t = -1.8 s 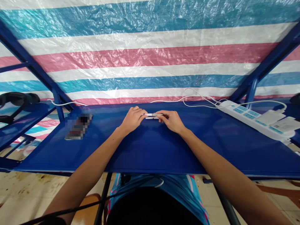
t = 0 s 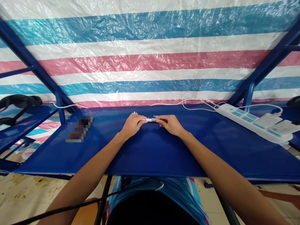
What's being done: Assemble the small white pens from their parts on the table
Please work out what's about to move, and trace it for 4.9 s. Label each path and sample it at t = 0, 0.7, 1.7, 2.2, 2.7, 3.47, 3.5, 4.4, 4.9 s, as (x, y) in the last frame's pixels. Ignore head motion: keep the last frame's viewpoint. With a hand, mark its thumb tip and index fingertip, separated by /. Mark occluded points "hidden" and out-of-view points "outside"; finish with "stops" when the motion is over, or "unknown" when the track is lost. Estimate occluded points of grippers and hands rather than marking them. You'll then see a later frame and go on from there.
left hand: (147, 119)/(148, 120) (147, 119)/(148, 119) (148, 119)/(148, 120) (149, 121)/(150, 120) (150, 121)/(149, 121) (144, 120)/(144, 125) (144, 120)/(144, 124) (146, 119)/(146, 120) (146, 119)/(147, 120)

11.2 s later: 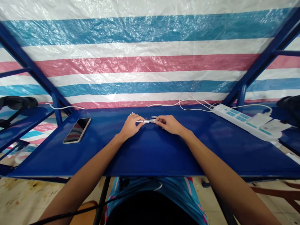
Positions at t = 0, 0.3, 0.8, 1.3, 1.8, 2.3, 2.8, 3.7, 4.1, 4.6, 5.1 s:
white pen barrel: (143, 121) (143, 121) (143, 122) (143, 122) (143, 123) (143, 123) (144, 123) (144, 121) (144, 121) (148, 128) (151, 133)
grey pen grip section: (155, 122) (157, 122) (160, 122) (164, 123) stops
thin dark ink refill: hidden hidden (152, 123) (155, 123) (157, 124) stops
left hand: (145, 121)/(145, 122) (144, 122)/(145, 123) (144, 122)/(145, 122) (144, 122)/(145, 123) (143, 123)/(145, 124) (143, 124)/(145, 123) (143, 123)/(145, 123) (140, 120)/(142, 121) (142, 121)/(144, 121) (149, 129)/(151, 127) (154, 135)/(155, 132)
right hand: (155, 123)/(154, 125) (156, 123)/(155, 125) (158, 123)/(158, 125) (161, 122)/(162, 126) stops

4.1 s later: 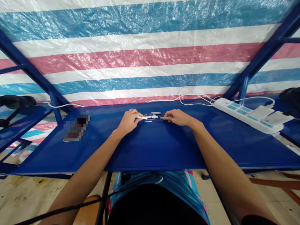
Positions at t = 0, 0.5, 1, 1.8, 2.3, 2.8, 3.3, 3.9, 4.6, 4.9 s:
white pen barrel: (143, 117) (148, 124) (151, 129) (150, 131) (150, 131) (150, 131) (150, 131) (150, 131) (150, 131) (149, 127)
grey pen grip section: (165, 118) (166, 117) (165, 117) (159, 117) (160, 117) (159, 119) (158, 119) (160, 115) (155, 113) (156, 113)
thin dark ink refill: (158, 119) (158, 118) (158, 118) (151, 118) (148, 117) (142, 116) (141, 116) (151, 123) stops
left hand: (141, 117)/(144, 117) (149, 125)/(151, 123) (154, 131)/(154, 128) (147, 119)/(147, 120) (140, 116)/(141, 117) (138, 113)/(139, 116) (137, 112)/(139, 113) (146, 121)/(147, 123) (154, 133)/(145, 129) (152, 129)/(144, 128)
right hand: (162, 118)/(164, 122) (163, 118)/(163, 121) (162, 117)/(163, 121) (155, 120)/(154, 122) (159, 117)/(158, 119) (157, 118)/(157, 121) (157, 119)/(156, 121) (159, 116)/(157, 116) (153, 123)/(154, 123) (157, 114)/(158, 116)

